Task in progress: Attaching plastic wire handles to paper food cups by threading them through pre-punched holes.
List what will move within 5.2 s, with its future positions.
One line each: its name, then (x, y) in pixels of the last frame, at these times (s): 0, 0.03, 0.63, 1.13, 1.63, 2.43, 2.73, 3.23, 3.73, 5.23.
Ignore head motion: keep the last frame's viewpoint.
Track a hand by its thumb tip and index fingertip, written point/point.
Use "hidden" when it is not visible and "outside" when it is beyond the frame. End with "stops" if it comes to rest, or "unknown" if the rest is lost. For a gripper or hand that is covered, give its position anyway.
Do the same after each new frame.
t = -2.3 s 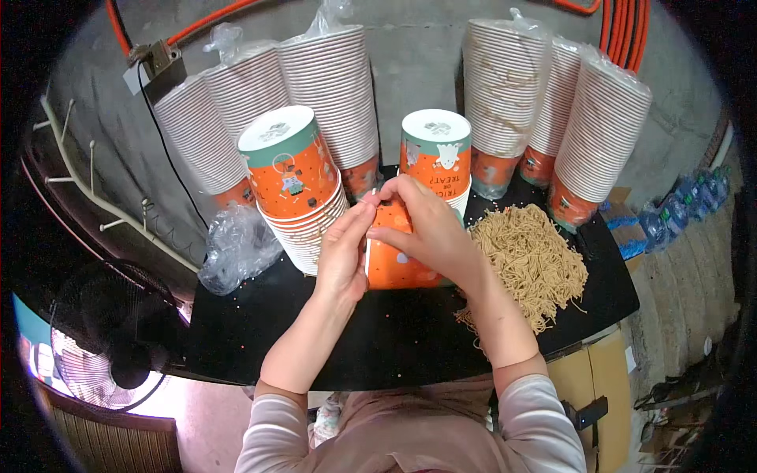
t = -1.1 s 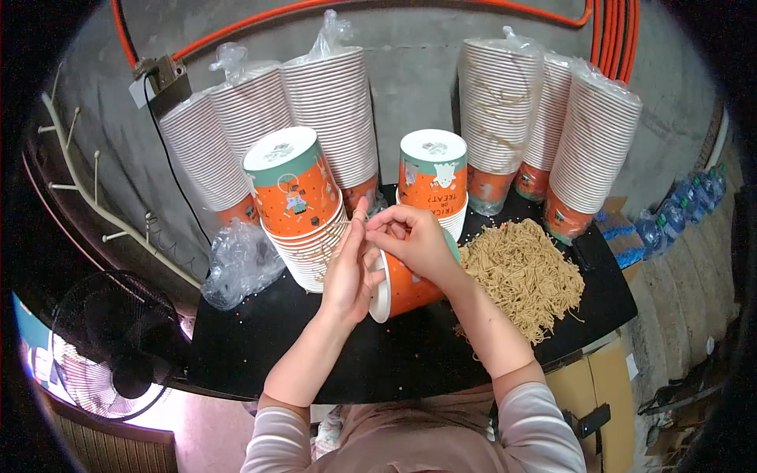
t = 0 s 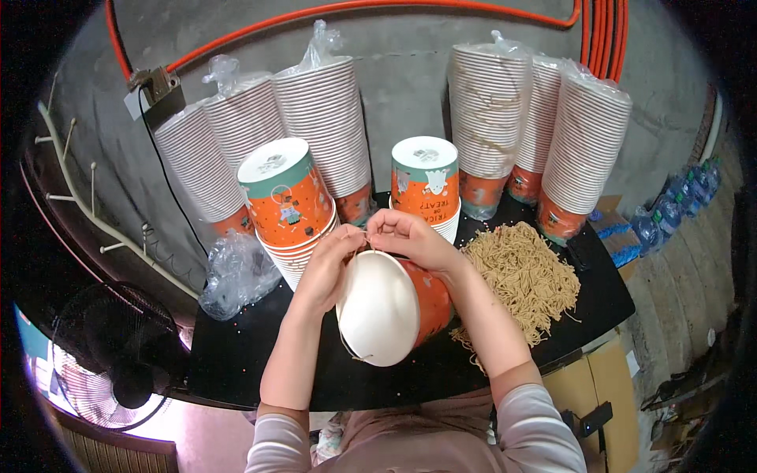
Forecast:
orange and teal paper cup: (394, 305) (393, 305) (392, 307) (386, 303) (376, 293) (374, 291) stops
tan twine handle: (342, 302) (347, 301) (357, 303) (355, 303) (347, 292) (341, 287) (343, 282) (337, 282) stops
left hand: (361, 235)/(364, 240) (361, 234)/(365, 240) (360, 236)/(369, 240) (373, 246)/(375, 241) (369, 244)/(368, 240) (360, 242)/(360, 237) (365, 245)/(361, 238) (362, 238)/(359, 234) stops

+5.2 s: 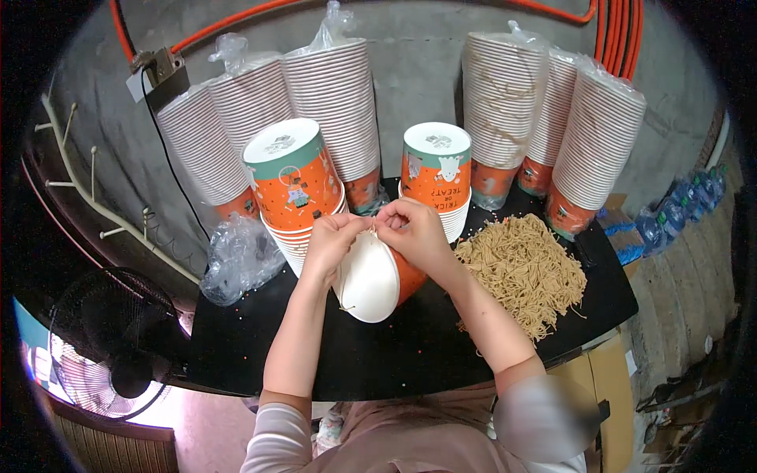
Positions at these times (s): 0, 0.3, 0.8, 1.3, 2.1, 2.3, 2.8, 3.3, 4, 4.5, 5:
tan twine handle: (343, 270) (345, 268) (346, 268) (346, 268) (347, 268) (347, 268) (347, 269) (350, 270) (359, 303) (354, 289) (353, 274)

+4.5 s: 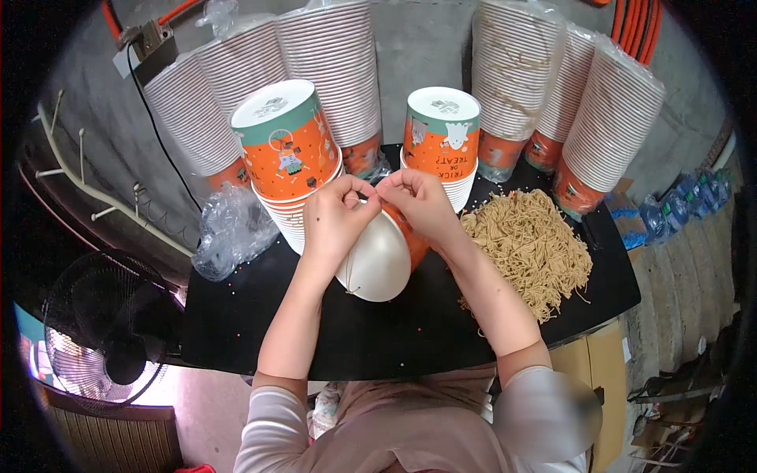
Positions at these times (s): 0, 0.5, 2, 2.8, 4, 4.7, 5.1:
tan twine handle: (351, 263) (350, 247) (339, 246) (340, 245) (342, 246) (346, 254) (355, 252)
left hand: (373, 202)/(364, 198) (359, 190)/(362, 196) (365, 204)/(360, 201) (356, 209)/(353, 198) (355, 206)/(351, 185) (364, 202)/(339, 184) (373, 200)/(344, 179)
right hand: (379, 188)/(377, 191) (372, 192)/(372, 197) (368, 201)/(368, 200) (364, 211)/(368, 211) (360, 214)/(366, 209) (368, 210)/(370, 203) (376, 203)/(379, 202)

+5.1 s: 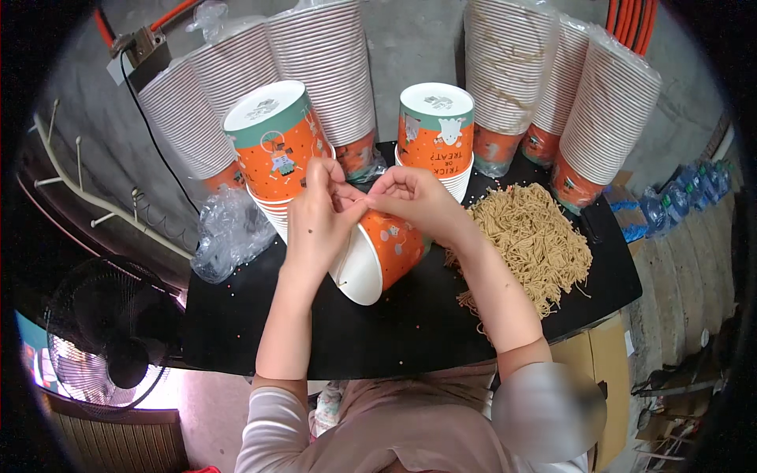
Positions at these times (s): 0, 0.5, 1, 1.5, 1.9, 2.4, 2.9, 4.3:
orange and teal paper cup: (378, 252) (394, 249) stops
tan twine handle: (349, 251) (381, 239) (379, 238) (394, 194) (393, 196) (393, 197) (397, 196) (400, 209)
left hand: (366, 198)/(336, 178) (395, 198)/(371, 181) (392, 200)/(373, 179) (389, 201)/(382, 179) (387, 203)/(389, 192) (387, 203)/(386, 195) (391, 200)/(388, 193) (393, 217)/(389, 205)
right hand: (369, 201)/(372, 200) (401, 193)/(402, 195) (402, 200)/(400, 194) (410, 196)/(408, 190) (414, 198)/(409, 190) (414, 193)/(409, 188) (412, 193)/(401, 188) (411, 219)/(413, 206)

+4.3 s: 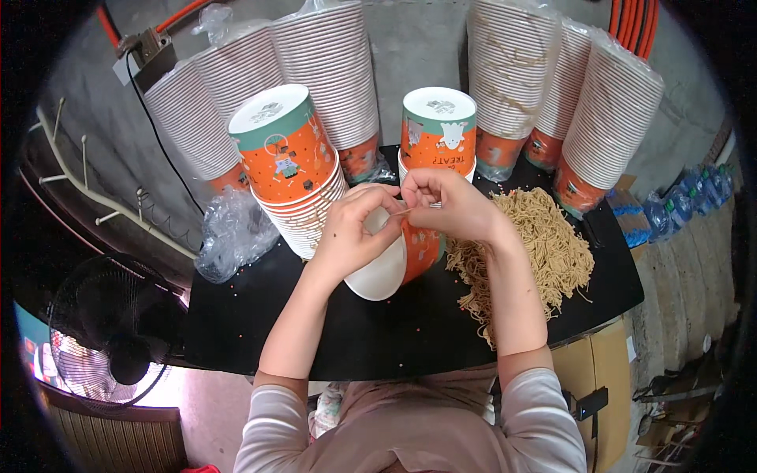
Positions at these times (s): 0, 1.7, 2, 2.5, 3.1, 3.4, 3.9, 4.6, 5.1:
orange and teal paper cup: (396, 252) (388, 247) (386, 246) (391, 247) (394, 248) (391, 253) (386, 266) (367, 261) (358, 269)
tan twine handle: (401, 213) (415, 214) (421, 213) (417, 216) (408, 213) (402, 210) (356, 254) (373, 208) (337, 200)
left hand: (394, 221)/(391, 209) (402, 222)/(397, 213) (414, 222)/(409, 211) (407, 224)/(402, 215) (404, 223)/(401, 212) (395, 218)/(394, 208) (378, 205)/(375, 204) (362, 202)/(358, 200) (297, 187)/(302, 190)
right hand: (412, 223)/(414, 210) (431, 215)/(434, 210) (434, 215)/(439, 212) (430, 220)/(435, 213) (425, 213)/(426, 207) (427, 210)/(426, 202) (400, 215)/(398, 203) (399, 227)/(399, 218) (403, 232)/(401, 222)

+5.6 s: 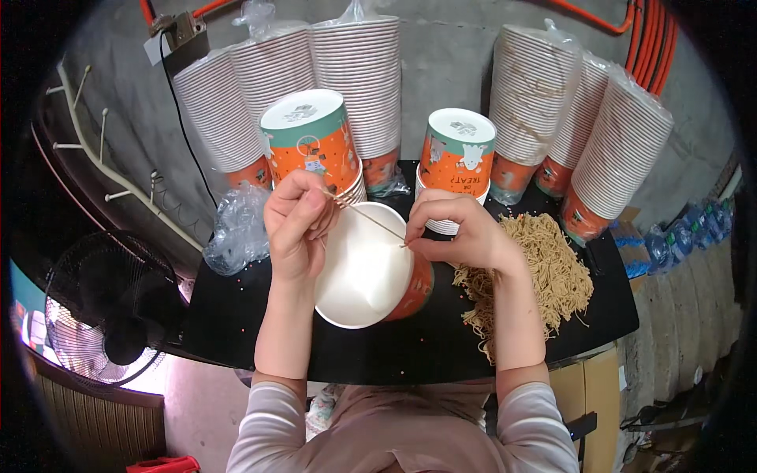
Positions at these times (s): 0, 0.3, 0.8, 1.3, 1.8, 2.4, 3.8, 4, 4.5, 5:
orange and teal paper cup: (371, 267) (375, 264) (350, 256) (377, 175) (350, 86) (307, 135) stops
orange and teal paper cup: (458, 153) (458, 153) (458, 153) (458, 153) (458, 153) (458, 153) (460, 64) (425, 91) (367, 245) (373, 284)
tan twine handle: (351, 207) (331, 202) (254, 229) (345, 239) hidden hidden hidden hidden hidden hidden
left hand: (312, 192)/(320, 194) (270, 187)/(283, 186) (203, 215)/(221, 227) (256, 269)/(286, 263) (163, 219)/(187, 220) (204, 182)/(222, 169) (252, 172)/(257, 157) (322, 181)/(310, 137) (310, 232)/(317, 202) (369, 271)/(372, 255)
right hand: (415, 251)/(410, 237) (423, 236)/(412, 194) (404, 209)/(384, 192) (455, 169)/(439, 157) (388, 90)/(386, 44) (361, 100)/(372, 62) (477, 57)/(518, 39) (491, 142)/(540, 70) (505, 221)/(506, 221) (522, 244)/(530, 241)

